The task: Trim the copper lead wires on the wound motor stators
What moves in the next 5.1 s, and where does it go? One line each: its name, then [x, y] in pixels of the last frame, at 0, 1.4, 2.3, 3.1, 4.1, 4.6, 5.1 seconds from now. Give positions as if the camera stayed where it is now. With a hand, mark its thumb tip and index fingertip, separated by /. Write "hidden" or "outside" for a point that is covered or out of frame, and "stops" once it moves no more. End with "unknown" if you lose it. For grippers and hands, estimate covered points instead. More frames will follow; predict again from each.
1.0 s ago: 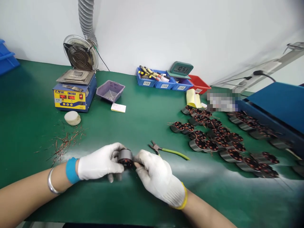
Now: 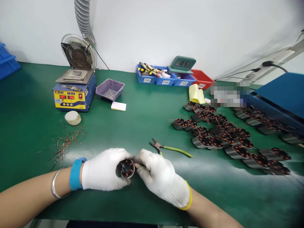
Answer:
copper-wound motor stator: [126, 168] [123, 164] [125, 165] [129, 169] [109, 160] [108, 164] [117, 155]
green-handled wire cutters: [166, 150] [166, 150] [166, 150] [166, 150] [166, 150] [166, 150] [168, 159]
left hand: [128, 177]/[131, 168] [125, 170]/[124, 159] [103, 165]/[103, 165] [128, 177]/[132, 146] [110, 164]/[117, 142] [113, 171]/[118, 144] [119, 152]/[120, 154]
right hand: [139, 165]/[137, 166] [138, 168]/[138, 163] [125, 171]/[120, 155] [124, 174]/[125, 154] [140, 151]/[138, 151] [159, 167]/[162, 149] [173, 166]/[171, 157]

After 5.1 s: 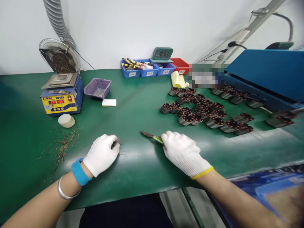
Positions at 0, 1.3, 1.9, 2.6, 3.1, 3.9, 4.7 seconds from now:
copper-wound motor stator: [114, 146] [114, 143] [112, 151] [115, 150] [114, 150] [108, 153] [104, 152]
green-handled wire cutters: [159, 139] [142, 160] [138, 159] [139, 165] [139, 162] [156, 144] [156, 144]
left hand: [116, 143]/[118, 145] [117, 142]/[118, 146] [118, 149]/[121, 144] [117, 147]/[118, 150] [116, 148]/[119, 149] [104, 134]/[103, 127] [107, 155]/[106, 148]
right hand: [165, 145]/[163, 139] [141, 172]/[138, 165] [135, 167]/[134, 161] [135, 179]/[135, 170] [138, 177]/[133, 168] [117, 165]/[115, 140] [154, 177]/[151, 144]

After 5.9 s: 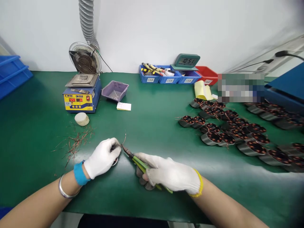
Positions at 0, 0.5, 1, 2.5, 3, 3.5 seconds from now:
copper-wound motor stator: [114, 158] [114, 159] [108, 163] [252, 149] stops
green-handled wire cutters: [140, 163] [137, 161] [165, 164] [165, 164] [182, 161] [195, 158]
left hand: [120, 147]/[118, 152] [121, 148]/[119, 152] [103, 126]/[102, 125] [170, 126]/[164, 112] [165, 110]/[152, 100] [135, 137]/[123, 121]
right hand: [145, 180]/[133, 168] [140, 175]/[133, 166] [108, 170]/[106, 157] [181, 167]/[176, 150] unknown

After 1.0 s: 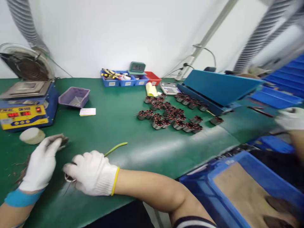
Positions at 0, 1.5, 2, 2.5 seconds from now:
copper-wound motor stator: [71, 175] [176, 126] stops
green-handled wire cutters: [112, 150] [112, 150] [130, 146] [143, 143]
left hand: [61, 138]/[62, 137] [130, 122]/[124, 111] [126, 110]/[114, 103] [101, 139]/[88, 127]
right hand: [72, 183]/[68, 170] [137, 153]/[133, 141] unknown

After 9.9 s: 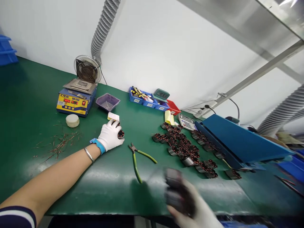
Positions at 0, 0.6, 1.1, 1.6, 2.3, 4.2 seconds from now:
copper-wound motor stator: [180, 200] [123, 151] stops
large pile of wound stators: [183, 147] [183, 147] [183, 147] [183, 147] [197, 137] [197, 140]
left hand: [123, 139]/[122, 131] [112, 123]/[109, 114] [110, 122]/[107, 114] [150, 160]/[146, 127] [191, 145]/[187, 122] [121, 163]/[119, 135]
right hand: [159, 202]/[161, 181] [160, 150]/[167, 139] [185, 164]/[189, 159] [192, 180]/[225, 184] [196, 156]/[226, 157] [179, 152]/[181, 140]

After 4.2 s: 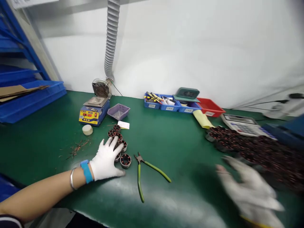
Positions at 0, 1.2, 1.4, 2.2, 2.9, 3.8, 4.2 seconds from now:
copper-wound motor stator: [125, 161] [113, 173] [113, 174] [112, 176] [107, 177] [106, 178] [108, 182]
left hand: [122, 173]/[122, 143] [112, 180]/[112, 176] [113, 169]/[111, 174] [110, 179]/[118, 165] [106, 183]/[112, 154] [108, 181]/[110, 174] [109, 186]/[111, 181]
right hand: [204, 172]/[206, 154] [109, 179]/[116, 164] [108, 180]/[114, 165] [114, 184]/[115, 190] [115, 178]/[114, 172] [120, 202]/[116, 197] [110, 204]/[116, 188]

